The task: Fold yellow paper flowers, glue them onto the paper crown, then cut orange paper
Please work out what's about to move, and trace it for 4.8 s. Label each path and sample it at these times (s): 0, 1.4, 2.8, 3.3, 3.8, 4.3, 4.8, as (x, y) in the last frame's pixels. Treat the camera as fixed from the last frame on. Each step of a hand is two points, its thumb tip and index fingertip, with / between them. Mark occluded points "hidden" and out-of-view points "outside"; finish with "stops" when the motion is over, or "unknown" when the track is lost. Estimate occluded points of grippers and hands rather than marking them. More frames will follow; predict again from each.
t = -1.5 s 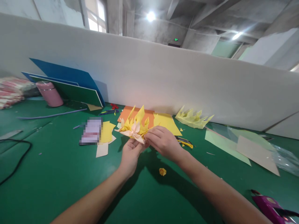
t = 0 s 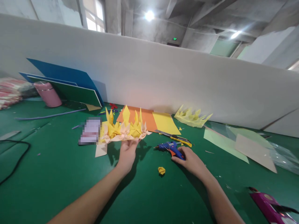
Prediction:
yellow paper crown with peach flowers: (124, 128) (141, 128) stops
blue hot glue gun: (171, 149) (168, 147) (168, 150) (170, 149) (187, 134) (179, 144) (181, 147)
left hand: (140, 137)/(135, 129) (144, 140)/(143, 134) (145, 141)/(144, 135) (145, 140)/(144, 135) (141, 138)/(139, 134) stops
right hand: (172, 157)/(176, 154) (166, 154)/(168, 159) (167, 154)/(173, 162) (169, 154)/(169, 148) (187, 139)/(187, 147) (179, 147)/(187, 150) (171, 160)/(171, 161)

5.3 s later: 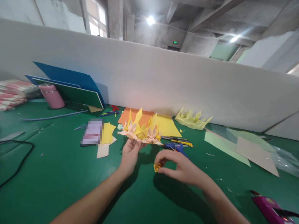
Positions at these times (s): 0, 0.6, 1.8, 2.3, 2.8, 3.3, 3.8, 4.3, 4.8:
small yellow paper flower: (157, 167) (151, 132) (146, 135) stops
left hand: (143, 139)/(140, 134) (143, 139)/(139, 132) (145, 141)/(143, 134) (144, 140)/(142, 134) (146, 141)/(143, 135) (146, 141)/(144, 135) (147, 141)/(144, 136) (148, 142)/(144, 137) (147, 141)/(146, 141)
right hand: (158, 169)/(156, 168) (151, 131)/(153, 129) (148, 136)/(148, 138) (149, 136)/(151, 140) (148, 136)/(149, 140) (147, 136)/(148, 140) stops

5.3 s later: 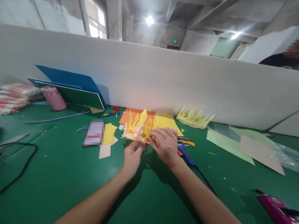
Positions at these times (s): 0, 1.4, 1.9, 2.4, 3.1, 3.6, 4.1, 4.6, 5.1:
blue hot glue gun: (182, 150) (182, 150) (182, 150) (180, 148) (202, 137) stops
right hand: (149, 135)/(150, 137) (148, 135)/(148, 137) (171, 136)/(168, 137) (189, 161)/(185, 154) (210, 145)/(209, 140) (183, 133)/(180, 132) (154, 138)/(154, 141) (154, 138)/(152, 141) (153, 140)/(152, 144)

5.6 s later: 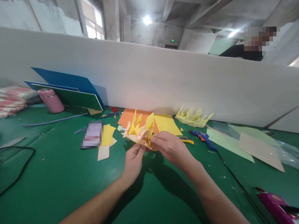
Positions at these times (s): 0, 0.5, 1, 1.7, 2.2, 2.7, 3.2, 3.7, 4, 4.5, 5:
yellow paper crown with peach flowers: (145, 134) (144, 134) (144, 134) (144, 134) (144, 133) (144, 134) (142, 131) (145, 133) (147, 134) (147, 133) (155, 131)
left hand: (149, 144)/(150, 146) (147, 143)/(148, 143) (147, 143)/(148, 144) (148, 143)/(147, 143) (148, 144)/(148, 144) (147, 144)/(147, 143) (142, 139)/(142, 135) (139, 137)/(137, 131) (138, 137)/(136, 132) (138, 137)/(135, 133) (144, 140)/(144, 135)
right hand: (152, 142)/(150, 146) (152, 143)/(149, 145) (151, 143)/(148, 144) (152, 142)/(147, 145) (152, 144)/(147, 146) (151, 144)/(148, 147) (153, 140)/(144, 137) (162, 136)/(161, 121) (166, 131)/(166, 119) (165, 134)/(161, 134) (173, 128)/(177, 130)

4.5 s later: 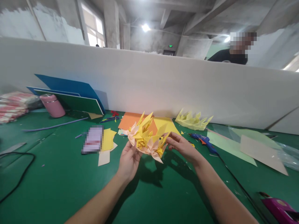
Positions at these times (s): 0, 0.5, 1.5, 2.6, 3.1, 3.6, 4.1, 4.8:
yellow paper crown with peach flowers: (148, 138) (156, 135) hidden (209, 101) (176, 124) (167, 132) (171, 133) (167, 134)
small yellow paper flower: (141, 143) (147, 144) hidden hidden hidden hidden hidden hidden
pale yellow-green paper crown: (193, 121) (193, 121) (193, 121) (193, 121) (192, 121) (191, 121) (210, 114) (231, 128)
left hand: (139, 141)/(137, 137) (145, 144)/(145, 139) (150, 150)/(151, 147) (153, 152)/(152, 147) (151, 131)/(156, 133) (155, 128)/(158, 122) (155, 127)/(160, 122) (154, 125)/(162, 121)
right hand: (166, 138)/(162, 138) (174, 132)/(178, 133) unknown

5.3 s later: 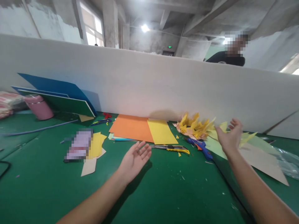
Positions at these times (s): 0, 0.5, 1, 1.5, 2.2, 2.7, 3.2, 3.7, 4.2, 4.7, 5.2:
yellow paper sheet: (162, 132) (159, 129) (156, 126) (151, 117) (147, 119) (141, 119) (133, 125) (134, 123) stops
left hand: (139, 143)/(143, 142) (132, 152)/(134, 148) (134, 156)/(136, 152) (133, 157)/(137, 152) (134, 157)/(137, 153) (136, 158)/(137, 154) (137, 158)/(137, 154) (137, 159)/(137, 154) (121, 139)/(119, 134) unknown
right hand: (210, 123)/(224, 119) (153, 145)/(154, 132) (163, 136)/(158, 129) (164, 126)/(156, 123) (151, 129)/(153, 123) (152, 122)/(149, 119) (142, 129)/(137, 125) (133, 141)/(133, 135) (134, 142)/(132, 133) (137, 137)/(134, 134) (142, 129)/(137, 129)

